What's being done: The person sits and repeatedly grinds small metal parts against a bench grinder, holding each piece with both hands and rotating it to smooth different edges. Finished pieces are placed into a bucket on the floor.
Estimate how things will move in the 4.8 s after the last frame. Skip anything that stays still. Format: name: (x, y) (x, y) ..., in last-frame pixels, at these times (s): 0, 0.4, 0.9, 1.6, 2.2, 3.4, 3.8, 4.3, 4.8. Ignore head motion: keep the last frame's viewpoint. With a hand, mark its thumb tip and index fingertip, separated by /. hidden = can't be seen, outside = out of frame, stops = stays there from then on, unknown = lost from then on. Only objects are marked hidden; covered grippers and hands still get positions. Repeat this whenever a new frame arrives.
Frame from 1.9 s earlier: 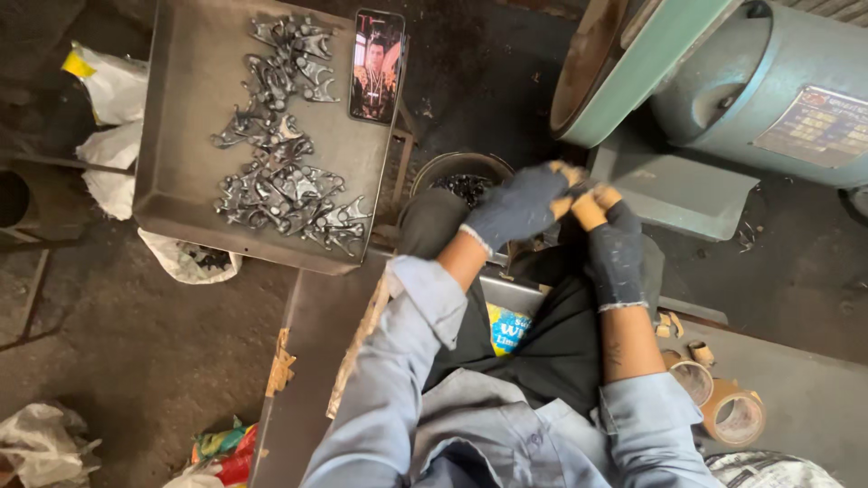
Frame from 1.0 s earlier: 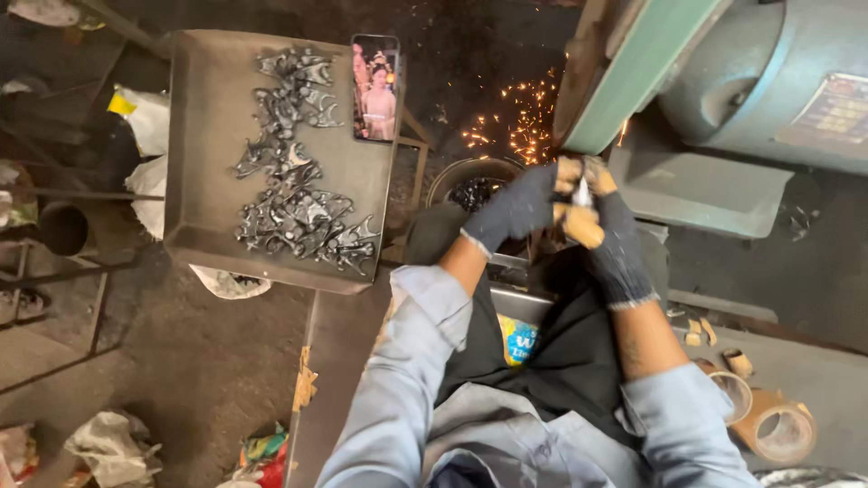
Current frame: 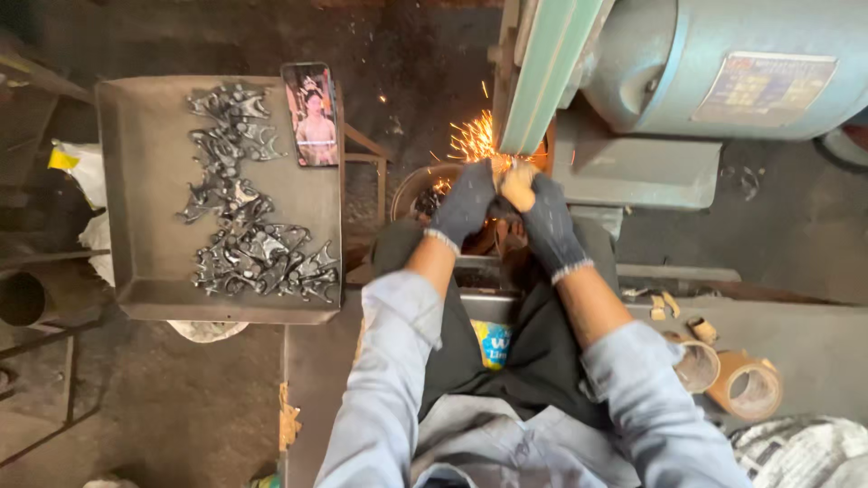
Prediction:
forked metal part: (510, 165) (515, 184) (505, 169) (535, 174) hidden hidden hidden hidden hidden
forked metal part: hidden hidden hidden hidden (458, 216) (527, 159) (537, 156) (524, 172) (521, 157)
left hand: (522, 175)/(526, 176) (523, 229)/(526, 181) (504, 186)/(504, 189) (487, 186)/(479, 164) (444, 223)/(441, 212) (523, 167)/(526, 166) (533, 167)/(538, 160) (519, 198)/(519, 182) (521, 175)/(518, 166)
right hand: (504, 178)/(500, 171) (515, 207)/(502, 196) (509, 166)/(500, 169) (559, 168)/(551, 160) (462, 242)/(454, 222) (542, 162)/(533, 163) (547, 159)/(540, 153) (520, 182)/(523, 168) (521, 163)/(523, 168)

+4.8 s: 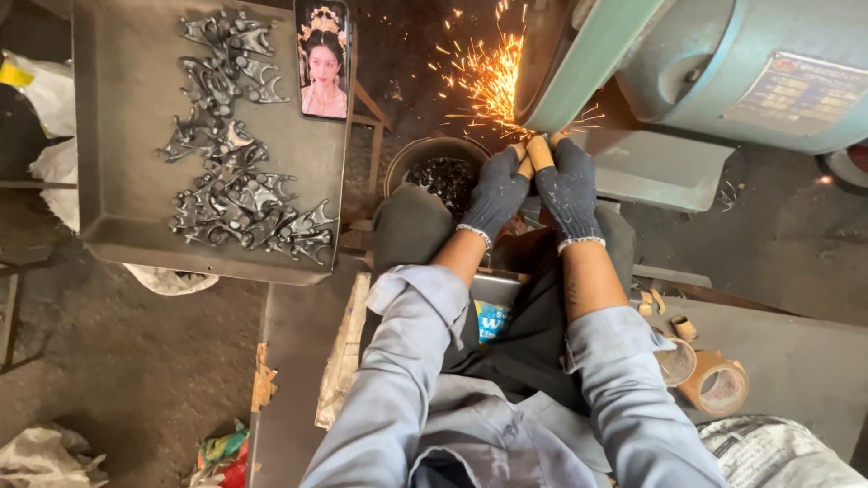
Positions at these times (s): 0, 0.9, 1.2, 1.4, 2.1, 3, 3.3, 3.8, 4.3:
forked metal part: (537, 137) (526, 135) (524, 135) (535, 136) (551, 188) (536, 207) (542, 188) (531, 149) (535, 151)
left hand: (534, 155)/(530, 146) (515, 149)/(527, 139) (520, 141)/(514, 135) (535, 146)/(531, 140) (539, 217)/(555, 171) (544, 230)/(523, 170) (536, 224)/(549, 199) (529, 165)/(540, 163) (532, 189)/(542, 171)
right hand: (538, 142)/(538, 149) (526, 136)/(520, 141) (536, 138)/(524, 140) (549, 142)/(537, 141) (545, 215)/(544, 184) (537, 212)/(518, 201) (540, 221)/(528, 186) (520, 165)/(518, 152) (535, 166)/(524, 156)

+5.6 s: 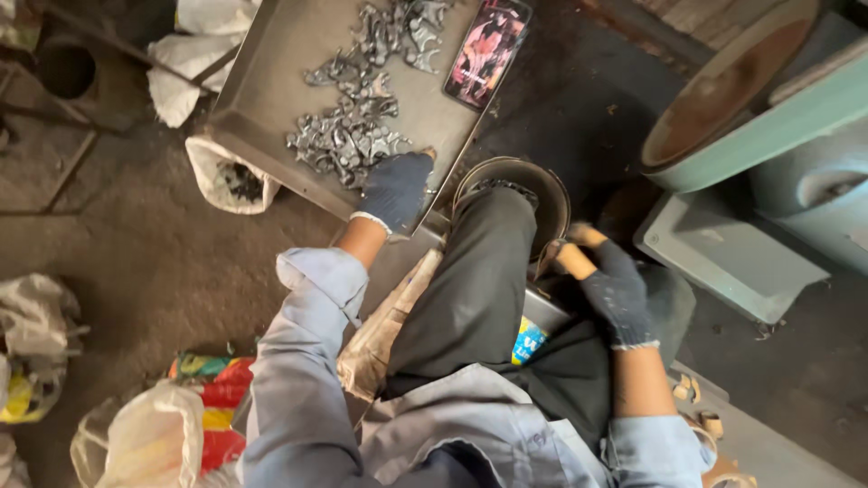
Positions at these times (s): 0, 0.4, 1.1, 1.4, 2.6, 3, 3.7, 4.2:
forked metal part: (403, 161) (554, 216) (636, 184) (664, 192) (634, 181) (642, 190) (654, 192) (639, 185)
left hand: (420, 178)/(422, 169) (536, 213)/(532, 185) (619, 195)/(607, 195) (650, 191)/(652, 192) (613, 198)/(611, 190) (633, 207)/(626, 200) (620, 204)/(640, 211) (629, 194)/(622, 189)
right hand: (564, 250)/(566, 238) (567, 242)/(556, 226) (634, 193)/(614, 184) (665, 205)/(650, 202) (632, 185)/(618, 189) (649, 193)/(634, 189) (642, 189)/(636, 192) (649, 197)/(635, 193)

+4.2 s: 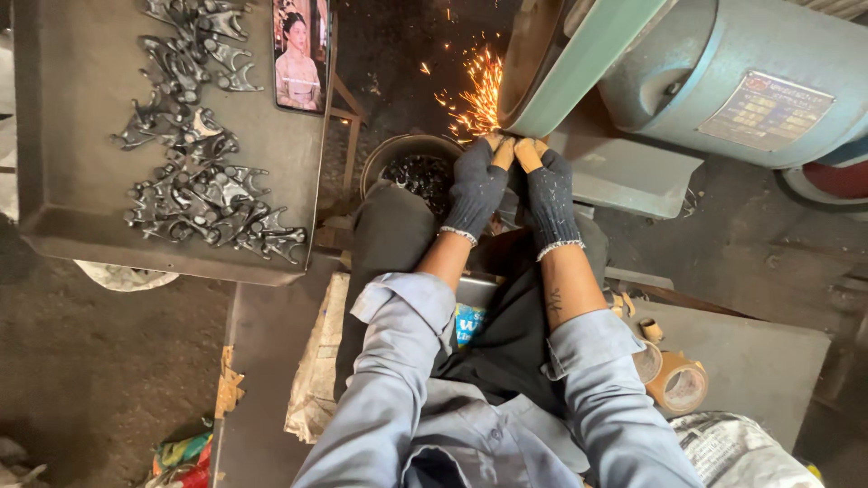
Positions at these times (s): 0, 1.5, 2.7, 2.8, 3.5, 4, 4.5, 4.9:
forked metal part: (509, 136) (513, 147) (507, 144) (507, 148) (508, 148) (540, 142) hidden hidden
left hand: (508, 144)/(501, 140) (515, 165)/(525, 148) (509, 155)/(516, 159) (507, 161)/(515, 162) (508, 173)/(507, 168) (545, 155)/(552, 165) (281, 163)/(283, 168) (278, 168)/(274, 161)
right hand: (524, 144)/(512, 142) (504, 153)/(498, 155) (504, 153)/(497, 157) (511, 147)/(490, 152) (509, 145)/(497, 145) (560, 119)/(546, 127) (490, 219)/(490, 202) (435, 270)/(438, 242)

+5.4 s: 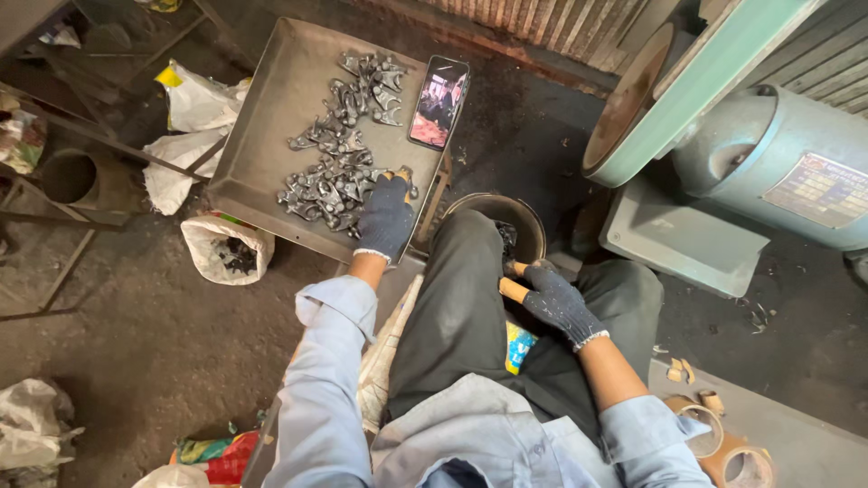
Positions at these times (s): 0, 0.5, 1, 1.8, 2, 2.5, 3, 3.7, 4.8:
forked metal part: (395, 190) (399, 191) (544, 219) (586, 196) (607, 196) (631, 203) (585, 190) (590, 192) (596, 197)
left hand: (403, 193)/(402, 182) (413, 191)/(413, 188) (530, 225)/(519, 222) (583, 204)/(584, 207) (605, 202)/(603, 206) (621, 217)/(629, 217) (576, 207)/(572, 200) (587, 203)/(578, 197) (592, 202)/(588, 200)
right hand: (505, 287)/(511, 269) (499, 284)/(507, 268) (560, 229)/(542, 224) (595, 205)/(581, 205) (618, 201)/(602, 199) (641, 210)/(640, 202) (586, 193)/(576, 195) (603, 195)/(586, 188) (606, 200)/(593, 201)

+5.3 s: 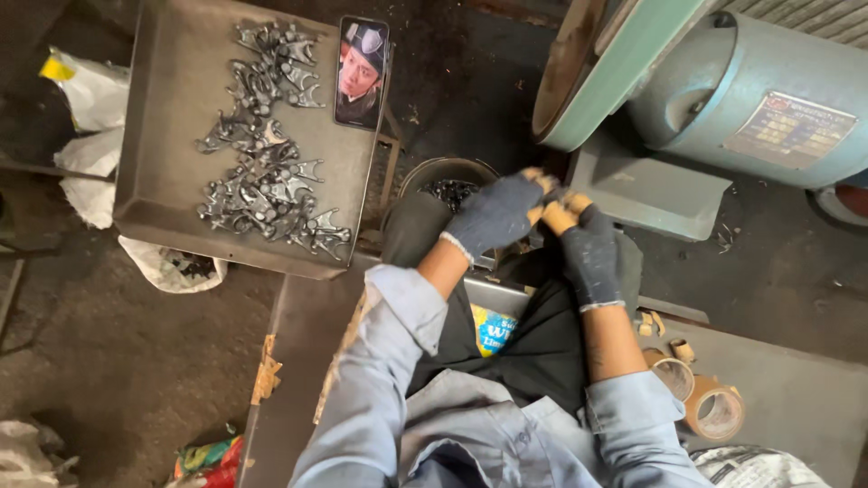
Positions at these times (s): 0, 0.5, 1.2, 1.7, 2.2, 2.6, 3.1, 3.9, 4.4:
forked metal part: (555, 194) (562, 193) (554, 198) (558, 208) (537, 161) (539, 183) (535, 164) hidden hidden
left hand: (545, 206)/(549, 183) (557, 218)/(566, 193) (531, 219)/(550, 182) (551, 238)/(561, 205) (535, 177)/(545, 176) (539, 223)/(549, 181) (535, 184)/(534, 189) (383, 163)/(382, 160) (474, 205)/(473, 182)
right hand: (550, 204)/(552, 192) (551, 221)/(552, 177) (540, 217)/(553, 186) (557, 234)/(544, 198) (534, 182)/(531, 167) (543, 188)/(529, 186) (544, 163)/(531, 171) (546, 201)/(550, 190) (488, 218)/(477, 212)

